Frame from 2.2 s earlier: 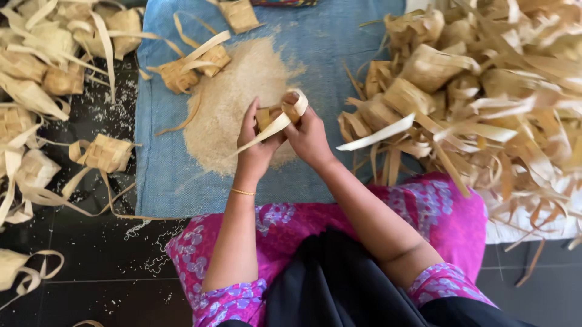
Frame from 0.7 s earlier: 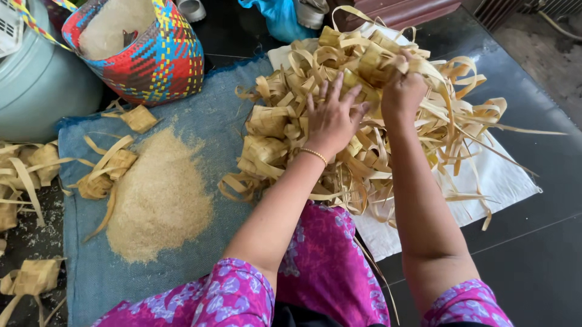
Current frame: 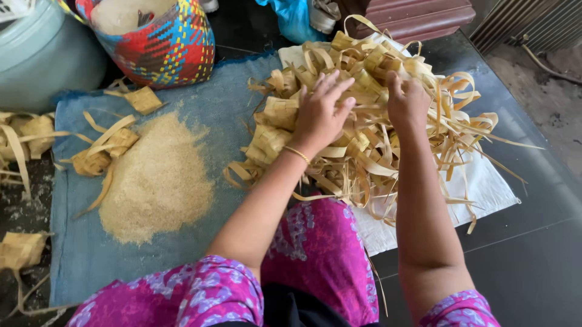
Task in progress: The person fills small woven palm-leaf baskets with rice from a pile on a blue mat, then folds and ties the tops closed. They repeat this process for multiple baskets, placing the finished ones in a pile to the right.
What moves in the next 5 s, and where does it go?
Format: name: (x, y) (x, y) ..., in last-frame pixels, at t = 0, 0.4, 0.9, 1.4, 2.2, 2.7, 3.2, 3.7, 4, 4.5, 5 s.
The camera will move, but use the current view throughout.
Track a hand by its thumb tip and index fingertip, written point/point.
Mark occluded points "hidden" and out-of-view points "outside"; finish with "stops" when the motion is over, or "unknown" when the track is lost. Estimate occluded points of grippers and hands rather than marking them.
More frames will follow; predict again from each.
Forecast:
woven palm-leaf basket: (386, 65) (356, 93) hidden hidden hidden hidden hidden hidden hidden hidden hidden
woven palm-leaf basket: (120, 141) (120, 141) (120, 141) (119, 147) (152, 189) (164, 189) (172, 185) (163, 200) (118, 199) (131, 198) (135, 187)
left hand: (352, 98)/(352, 81) (195, 144)/(189, 129) (124, 211)/(116, 204) (143, 195)/(138, 192) (141, 184)/(151, 182) (154, 195)/(138, 187) (183, 204)/(166, 189) (154, 197)/(169, 197) (136, 204)/(107, 196) (147, 205)/(133, 196) (153, 197)/(142, 193)
right hand: (388, 71)/(395, 79) (300, 103)/(305, 93) (151, 178)/(151, 175) (125, 168)/(128, 161) (166, 205)/(166, 205) (184, 209)/(190, 201) (181, 198)/(186, 183) (174, 234)/(177, 228) (178, 264)/(160, 258) (212, 201)/(220, 190) (162, 161)/(167, 165)

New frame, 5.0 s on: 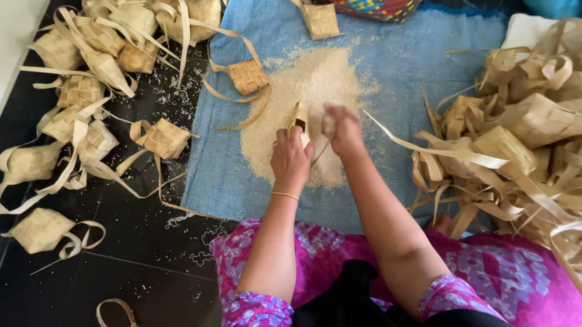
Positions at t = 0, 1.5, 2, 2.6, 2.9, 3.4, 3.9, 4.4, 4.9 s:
right hand: (326, 106)/(326, 111) (321, 74)/(312, 98) (337, 100)/(342, 100) (315, 81)/(310, 96) (303, 79)/(299, 106) (315, 106)/(320, 99) (318, 86)/(312, 105) (317, 90)/(313, 102) (311, 106)/(309, 111)

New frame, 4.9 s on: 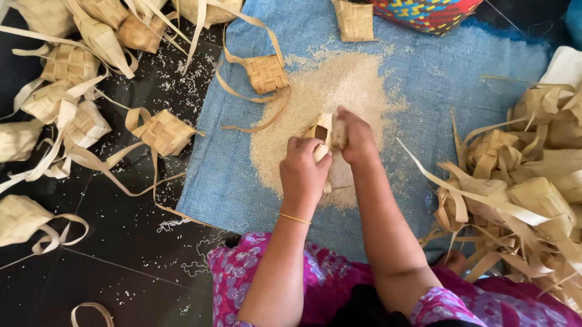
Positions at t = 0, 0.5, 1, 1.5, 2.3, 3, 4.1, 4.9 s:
woven palm-leaf basket: (319, 136) (313, 141) (324, 140) (327, 136) (323, 139) (322, 145) (352, 147) (376, 151)
left hand: (328, 156)/(320, 145) (326, 155)/(318, 147) (322, 159)/(320, 152) (333, 156)/(327, 145) (319, 156)/(316, 149) (327, 155)/(325, 149) (340, 152)/(329, 131) (343, 156)/(346, 135)
right hand: (337, 111)/(334, 116) (336, 89)/(325, 120) (353, 137)/(358, 136) (354, 105)/(357, 120) (352, 151)/(358, 147) (333, 104)/(335, 126) (344, 164)/(360, 140) (423, 137)/(402, 130)

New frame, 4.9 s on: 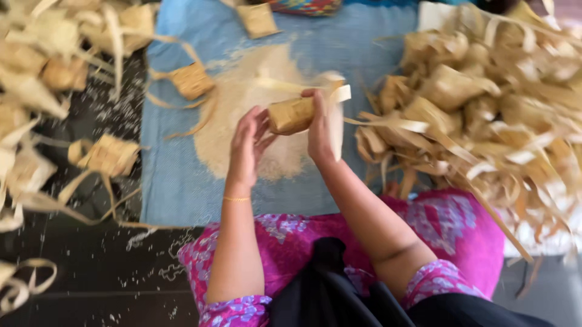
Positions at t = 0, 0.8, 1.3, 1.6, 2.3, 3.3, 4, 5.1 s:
woven palm-leaf basket: (292, 115) outside outside outside hidden hidden hidden hidden
woven palm-leaf basket: (111, 155) (111, 155) (111, 155) (111, 155) (111, 155) (111, 155) (185, 139) (257, 118)
left hand: (257, 121)/(261, 107) outside outside (576, 119)/(581, 96) (428, 121)/(428, 99) (146, 156)/(138, 154) (168, 134)/(145, 148) (269, 146)/(251, 121)
right hand: (321, 92)/(307, 92) outside outside outside (522, 124)/outside (169, 146)/(171, 136) (210, 143)/(215, 141) (255, 139)/(248, 118)

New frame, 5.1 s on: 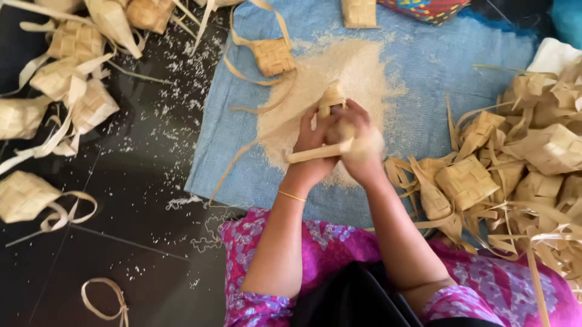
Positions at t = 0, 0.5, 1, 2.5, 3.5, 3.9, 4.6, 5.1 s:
woven palm-leaf basket: (333, 111) (293, 106) (329, 110) (329, 107) (329, 106) (330, 108) (334, 110) (325, 110)
left hand: (341, 146)/(333, 115) (315, 123)/(291, 103) (340, 129)/(337, 106) (340, 130)/(330, 116) (337, 127)/(328, 115) (336, 123)/(330, 115) (339, 128)/(337, 120) (330, 125)/(326, 118)
right hand: (335, 136)/(338, 114) (342, 156)/(340, 141) (364, 113)/(368, 104) (350, 93)/(353, 98) (355, 74)/(347, 84) (352, 98)/(355, 100) (369, 57)/(349, 82) (367, 115)/(372, 115)

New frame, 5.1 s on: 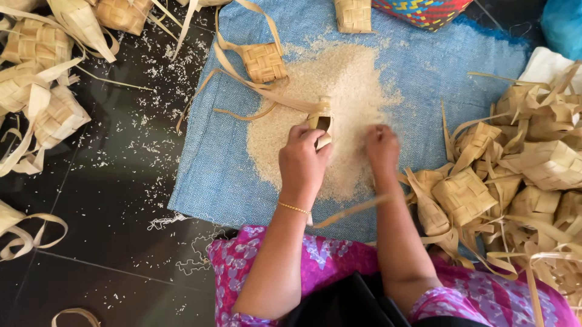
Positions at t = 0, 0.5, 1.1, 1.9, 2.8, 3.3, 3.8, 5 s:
woven palm-leaf basket: (320, 124) (328, 124) (329, 124) (330, 125) (328, 126) (345, 141) (345, 134) (347, 152)
left hand: (328, 143)/(323, 135) (332, 147)/(329, 138) (334, 147)/(330, 139) (334, 148)/(331, 141) (330, 147)/(328, 142) (336, 154)/(337, 146) (339, 139)/(334, 131) (312, 137)/(289, 135)
right hand: (363, 127)/(368, 127) (361, 95)/(355, 113) (362, 94)/(351, 115) (361, 97)/(356, 115) (371, 112)/(362, 119) (346, 162)/(348, 128) (337, 152)/(353, 115) (368, 132)/(367, 128)

